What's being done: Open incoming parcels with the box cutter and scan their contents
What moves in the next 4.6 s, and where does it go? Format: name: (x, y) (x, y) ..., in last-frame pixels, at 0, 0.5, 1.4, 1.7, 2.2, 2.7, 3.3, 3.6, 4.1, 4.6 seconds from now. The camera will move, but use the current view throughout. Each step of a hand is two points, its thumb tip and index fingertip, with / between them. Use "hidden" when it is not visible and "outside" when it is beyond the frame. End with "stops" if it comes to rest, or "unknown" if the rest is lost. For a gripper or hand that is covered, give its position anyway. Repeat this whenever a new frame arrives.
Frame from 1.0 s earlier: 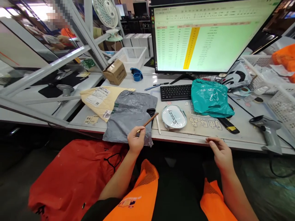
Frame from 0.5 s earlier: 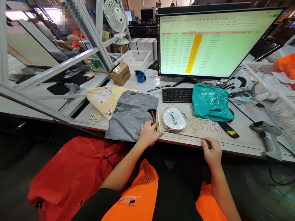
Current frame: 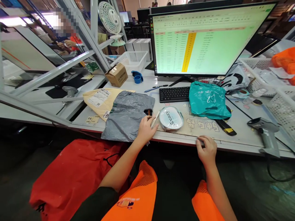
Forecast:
round clear zip pouch with white label: (171, 118) (171, 117) (173, 106) (168, 95) (167, 91) (165, 92) (172, 98) (175, 116) (172, 105) (169, 110)
beige silicone bra pad: hidden hidden (173, 103) (168, 94) (167, 90) (165, 91) (172, 97) (174, 115) (173, 104) (169, 109)
left hand: (157, 125)/(156, 117) (174, 125)/(171, 117) (164, 95)/(165, 94) (161, 96)/(162, 94) (168, 101)/(167, 98) (163, 97)/(161, 97) (164, 103)/(166, 98) (163, 111)/(171, 107) (166, 97)/(167, 96) (165, 99)/(166, 99)
right hand: (198, 141)/(198, 139) (198, 141)/(197, 139) (183, 97)/(182, 98) (181, 98)/(181, 100) (171, 104)/(173, 105) (172, 102)/(173, 106) (190, 95)/(188, 98) (181, 100)/(182, 103) (187, 95)/(185, 98) (181, 100)/(179, 102)

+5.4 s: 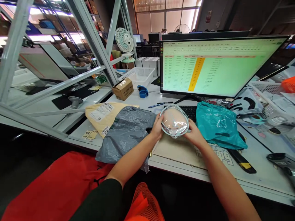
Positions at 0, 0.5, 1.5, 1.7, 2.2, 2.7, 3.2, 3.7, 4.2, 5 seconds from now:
round clear zip pouch with white label: (174, 121) (181, 121) (175, 127) (178, 125) (168, 111) (189, 148) stops
beige silicone bra pad: (174, 120) (180, 121) (174, 129) (174, 130) (204, 124) (184, 124) (173, 123) (177, 131) (178, 145) (178, 144)
left hand: (164, 114)/(163, 113) (170, 122)/(168, 116) (166, 118)/(166, 117) (168, 120)/(167, 116) (158, 110)/(157, 110) (179, 145)/(184, 128) (164, 116)/(171, 115) (174, 122)/(174, 123) (177, 132)/(177, 135) (177, 129)/(174, 129)
right hand: (179, 130)/(179, 122) (184, 124)/(182, 117) (174, 138)/(176, 125) (175, 135)/(174, 126) (195, 124)/(206, 123) (191, 127)/(191, 125) (173, 137)/(171, 128) (182, 128)/(182, 117) (180, 131)/(181, 136) (181, 130)/(178, 131)

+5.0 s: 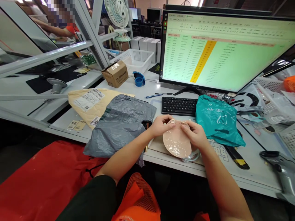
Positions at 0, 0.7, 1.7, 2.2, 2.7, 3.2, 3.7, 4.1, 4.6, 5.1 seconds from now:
round clear zip pouch with white label: (192, 156) (192, 156) (192, 156) (192, 156) (192, 156) (192, 156) (192, 156) (200, 158) (211, 161) (208, 158)
beige silicone bra pad: (177, 141) (180, 144) (179, 144) (182, 142) (183, 149) (180, 132) (185, 115) (223, 170) (213, 167) (187, 147)
left hand: (177, 125)/(173, 124) (174, 125)/(172, 128) (172, 127)/(172, 127) (176, 126)/(175, 122) (175, 129)/(174, 125) (179, 129)/(179, 123) (182, 131)/(180, 121) (179, 157)/(188, 135) (183, 140)/(189, 130) (183, 136)/(186, 125)
right hand: (181, 126)/(178, 126) (180, 129)/(176, 130) (180, 129)/(176, 129) (183, 126)/(179, 127) (182, 130)/(178, 133) (186, 122)/(183, 122) (196, 117)/(192, 116) (230, 174)/(227, 160) (221, 170)/(214, 158) (191, 147)/(190, 138)

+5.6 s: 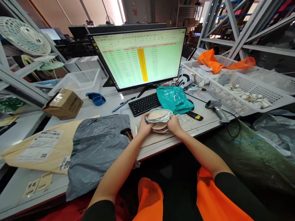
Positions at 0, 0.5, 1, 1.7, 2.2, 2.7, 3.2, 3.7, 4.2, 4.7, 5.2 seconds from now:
round clear zip pouch with white label: (159, 119) (153, 120) (156, 118) (167, 136) (172, 148) (155, 155) (162, 173) (168, 200) (174, 184) (169, 180) (172, 182)
beige silicone bra pad: (159, 126) (154, 127) (153, 117) hidden hidden hidden hidden hidden hidden hidden hidden
left hand: (155, 122)/(149, 114) (146, 118)/(144, 115) (153, 119)/(148, 117) (162, 127)/(166, 120) (166, 145)/(163, 128) (151, 156)/(138, 147) (155, 174)/(146, 155) (162, 193)/(165, 166) (176, 178)/(174, 175) (170, 183)/(170, 176) (172, 186)/(171, 177)
right hand: (165, 117)/(162, 115) (160, 123)/(159, 120) (159, 113)/(160, 117) (173, 123)/(175, 122) (179, 124)/(176, 124) (172, 154)/(169, 151) (176, 152)/(179, 155) (174, 167)/(181, 170) (176, 171)/(182, 175) (174, 159)/(180, 161) (177, 159)/(181, 160)

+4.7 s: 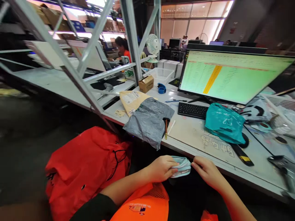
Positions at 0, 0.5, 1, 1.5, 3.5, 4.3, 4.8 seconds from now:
round clear zip pouch with white label: (180, 166) (182, 167) (199, 143) (201, 143) (200, 144) outside hidden
teal plastic mailer bag: (224, 123) (224, 123) (222, 122) (206, 116) hidden outside outside
left hand: (178, 171)/(180, 170) (179, 172)/(181, 170) (196, 153)/(204, 151) (198, 153)/(199, 134) (201, 159)/(195, 143) (239, 204)/(238, 185) (169, 135)/(169, 131)
right hand: (191, 163)/(195, 170) (194, 164)/(196, 171) (235, 132)/(240, 128) (223, 128)/(218, 125) unknown

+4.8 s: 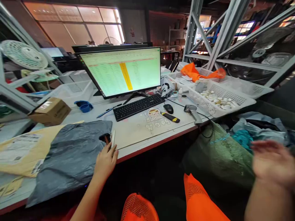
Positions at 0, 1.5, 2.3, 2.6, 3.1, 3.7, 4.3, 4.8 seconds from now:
left hand: (116, 151)/(116, 145) (130, 117)/(125, 112) stops

